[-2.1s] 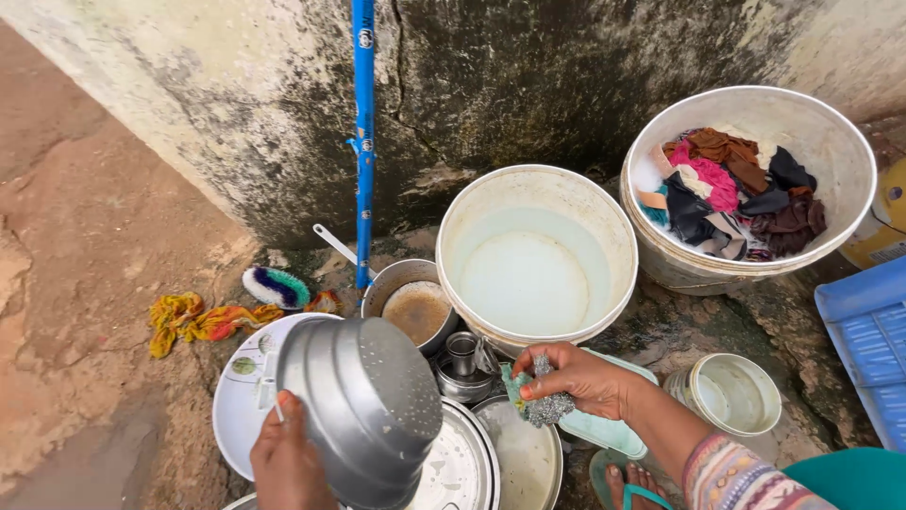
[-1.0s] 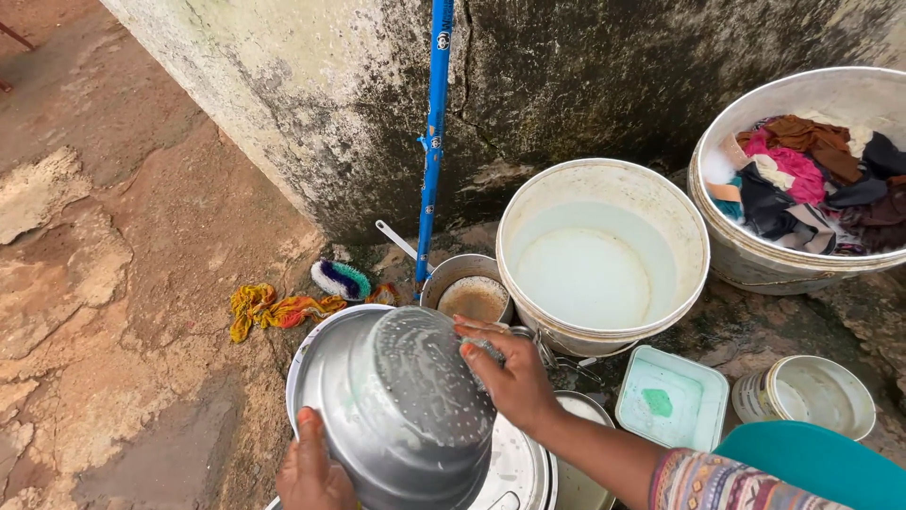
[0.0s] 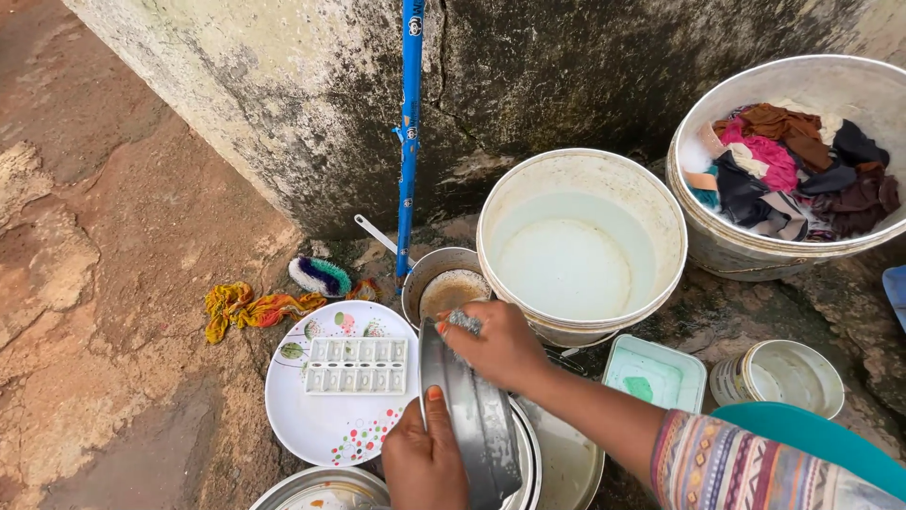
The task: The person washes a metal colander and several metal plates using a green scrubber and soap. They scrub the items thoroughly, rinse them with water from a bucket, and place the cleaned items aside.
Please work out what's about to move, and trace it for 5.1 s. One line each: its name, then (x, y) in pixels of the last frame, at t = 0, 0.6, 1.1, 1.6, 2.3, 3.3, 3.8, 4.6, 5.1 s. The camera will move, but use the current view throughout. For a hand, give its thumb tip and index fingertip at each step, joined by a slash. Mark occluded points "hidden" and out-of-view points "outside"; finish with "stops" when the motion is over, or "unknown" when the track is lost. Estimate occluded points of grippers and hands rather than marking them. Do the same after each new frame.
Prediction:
metal colander: (470, 418) (465, 414) (464, 422) (472, 415) (457, 415) (401, 399) (469, 433) (462, 433) (441, 420)
green and steel wool scrubber: (460, 323) (453, 321) (476, 300) (477, 296) (480, 282) (417, 466) (455, 321) (450, 331) (462, 334)
left hand: (427, 390)/(436, 411) (412, 411)/(420, 433) (396, 441)/(405, 428) (425, 432)/(427, 410) (393, 441)/(399, 432) (346, 416)/(369, 408) (423, 428)/(433, 416) (410, 451)/(409, 431) (391, 430)/(392, 418)
right hand: (439, 344)/(441, 334) (439, 335)/(438, 311) (460, 299)/(468, 295) (454, 308)/(448, 308) (467, 286)/(482, 278) (417, 473)/(399, 443) (440, 336)/(438, 314) (429, 364)/(432, 352) (440, 352)/(438, 323)

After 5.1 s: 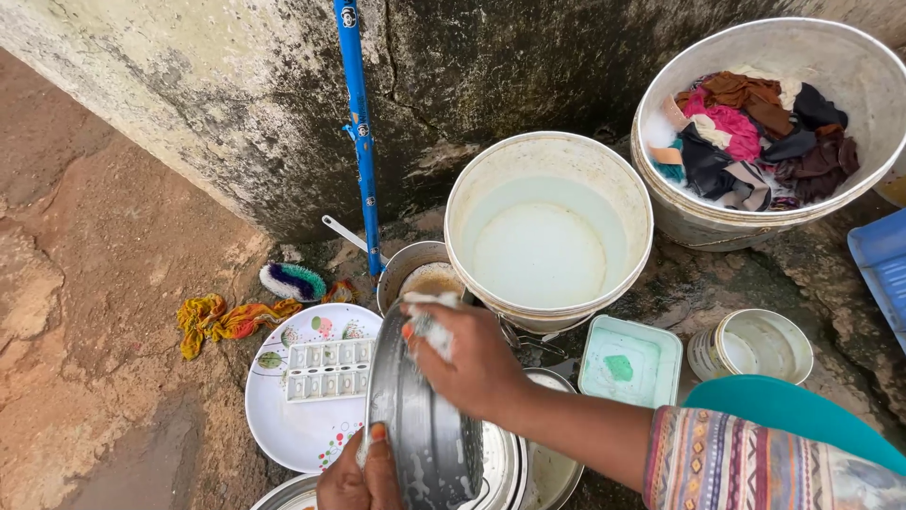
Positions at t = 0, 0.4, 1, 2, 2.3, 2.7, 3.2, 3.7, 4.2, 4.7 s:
metal colander: (422, 418) (422, 420) (423, 420) (448, 435) (441, 418) (444, 424) (438, 433) (438, 420) (419, 420) (400, 416)
green and steel wool scrubber: (429, 333) (412, 375) (412, 380) (410, 345) (440, 278) (439, 289) (432, 321) (464, 302) (416, 373) (425, 371)
left hand: (372, 434)/(373, 421) (377, 425)/(392, 412) (384, 427)/(397, 413) (396, 427)/(414, 418) (385, 446)/(387, 428) (398, 449)/(392, 428) (395, 425)/(403, 425) (375, 424)/(395, 420) (334, 409)/(350, 396) (306, 416)/(328, 397)
right hand: (406, 355)/(404, 324) (401, 394)/(396, 354) (404, 388)/(405, 346) (384, 357)/(388, 319) (416, 303)/(420, 305) (408, 312)/(413, 313) (414, 335)/(421, 329) (451, 297)/(448, 311) (390, 392)/(379, 349) (410, 385)/(396, 350)

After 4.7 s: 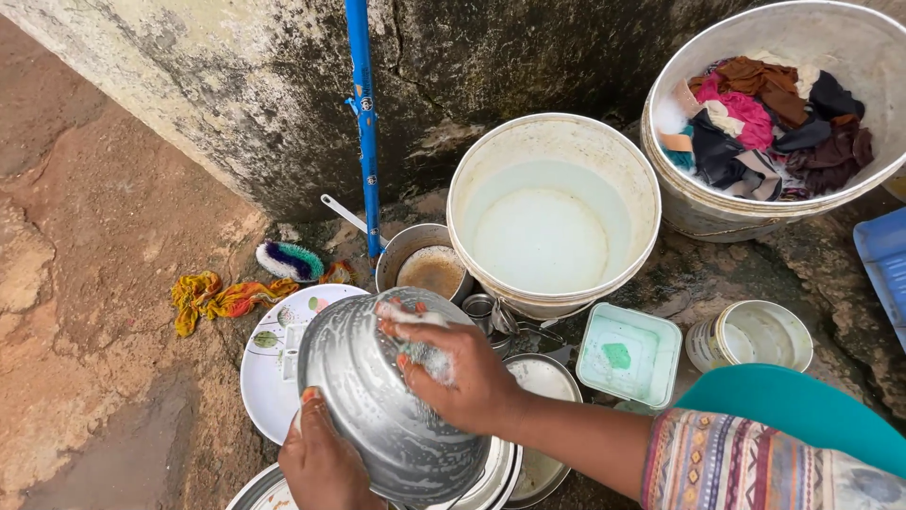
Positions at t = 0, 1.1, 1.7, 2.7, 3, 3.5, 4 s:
metal colander: (396, 399) (405, 416) (409, 386) (413, 386) (380, 383) (418, 400) (421, 397)
green and steel wool scrubber: (423, 356) (446, 306) (400, 418) (460, 266) (402, 389) (412, 354) (483, 281)
right hand: (408, 369)/(394, 333) (422, 301)/(442, 294) (400, 447)/(381, 402) (442, 267)/(431, 266) (396, 402)/(370, 347) (401, 355)/(387, 310) (461, 272)/(469, 279)

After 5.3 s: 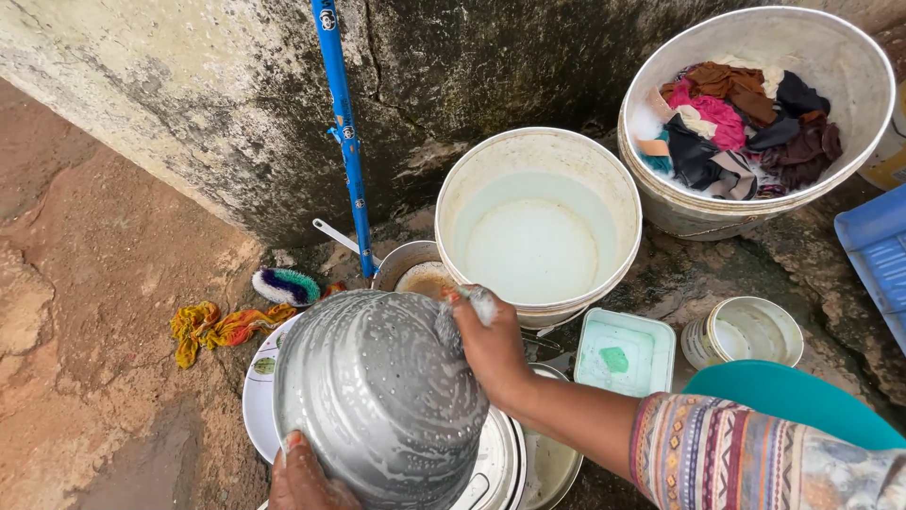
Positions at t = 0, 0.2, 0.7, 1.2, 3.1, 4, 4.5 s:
metal colander: (381, 401) (398, 413) (418, 418) (414, 419) (456, 453) (408, 407) (361, 421)
green and steel wool scrubber: (464, 315) (407, 383) (415, 383) (457, 290) (403, 372) (473, 283) (478, 302)
left hand: (312, 481)/(309, 468) (327, 433)/(330, 418) (338, 422)/(354, 401) (302, 490)/(310, 479) (370, 442)/(370, 430) unknown
right hand: (453, 303)/(443, 303) (392, 374)/(387, 353) (399, 377)/(393, 352) (445, 283)/(458, 290) (396, 382)/(395, 350) (460, 274)/(470, 271) (466, 288)/(456, 304)

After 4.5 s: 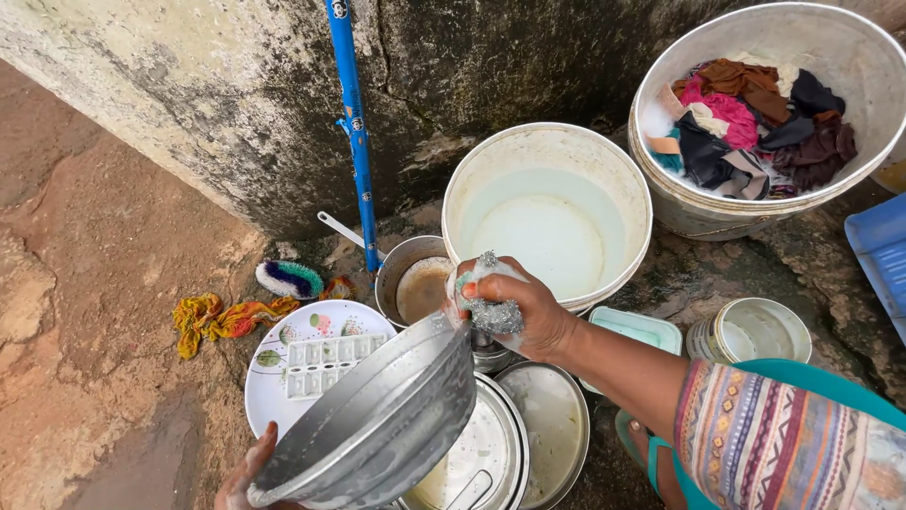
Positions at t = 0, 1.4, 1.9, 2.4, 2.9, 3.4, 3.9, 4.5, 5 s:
metal colander: (368, 414) (442, 380) (393, 392) (409, 396) (403, 376) (412, 406) (407, 417) (405, 386) (406, 387)
green and steel wool scrubber: (491, 297) (401, 400) (421, 391) (434, 339) (407, 457) (444, 477) (459, 435) (406, 465) (445, 375)
left hand: outside/(267, 468) (358, 403)/(343, 373) (325, 416)/(306, 382) (345, 405)/(331, 361) (359, 414)/(327, 360) (341, 432)/(318, 375) (348, 438)/(335, 365) (340, 425)/(312, 369) (338, 430)/(311, 368)
right hand: (480, 283)/(468, 299) (398, 427)/(375, 397) (433, 427)/(415, 421) (453, 355)/(420, 349) (396, 506)/(374, 450) (456, 482)/(415, 456) (477, 498)/(430, 465) (411, 483)/(397, 440) (445, 420)/(417, 426)

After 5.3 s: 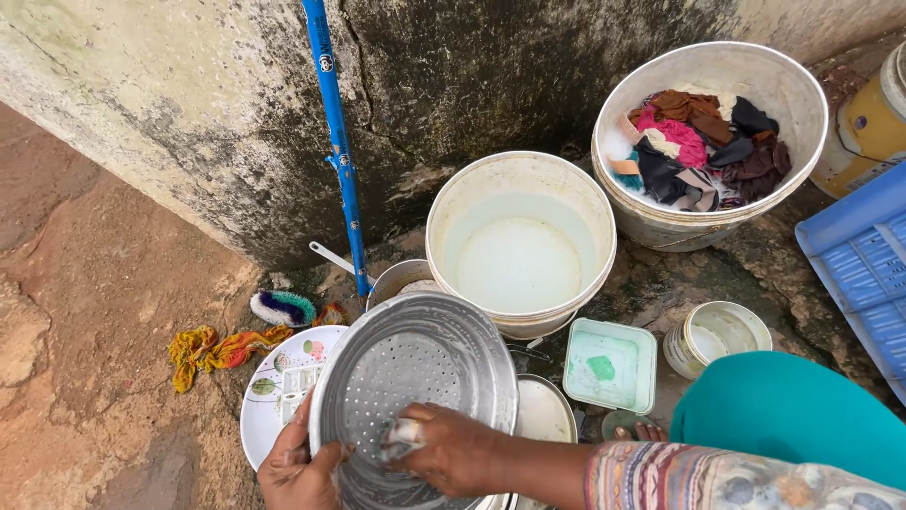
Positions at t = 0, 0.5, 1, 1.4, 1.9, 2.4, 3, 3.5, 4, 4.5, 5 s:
metal colander: (413, 404) (401, 401) (403, 419) (372, 420) (371, 436) (373, 421) (375, 433) (383, 443) (373, 429) (345, 370) (393, 317)
green and steel wool scrubber: (401, 441) (433, 359) (420, 356) (405, 476) (419, 483) (410, 375) (407, 460) (363, 471) (358, 486) (357, 392) (415, 355)
left hand: (340, 445)/(318, 386) (337, 444)/(311, 381) (342, 448)/(335, 379) (313, 451)/(287, 389) (299, 454)/(277, 399) (308, 461)/(282, 398) (322, 450)/(297, 397) (317, 439)/(295, 400) (309, 457)/(281, 413) (292, 434)/(268, 417) (268, 470)/(233, 431)
right hand: (415, 447)/(392, 445) (441, 398)/(436, 394) (442, 380)/(425, 370) (418, 505)/(384, 489) outside/(381, 491) (417, 430)/(386, 409) (413, 502)/(388, 476) outside outside/(344, 485) (372, 444)/(348, 420) (402, 394)/(413, 370)

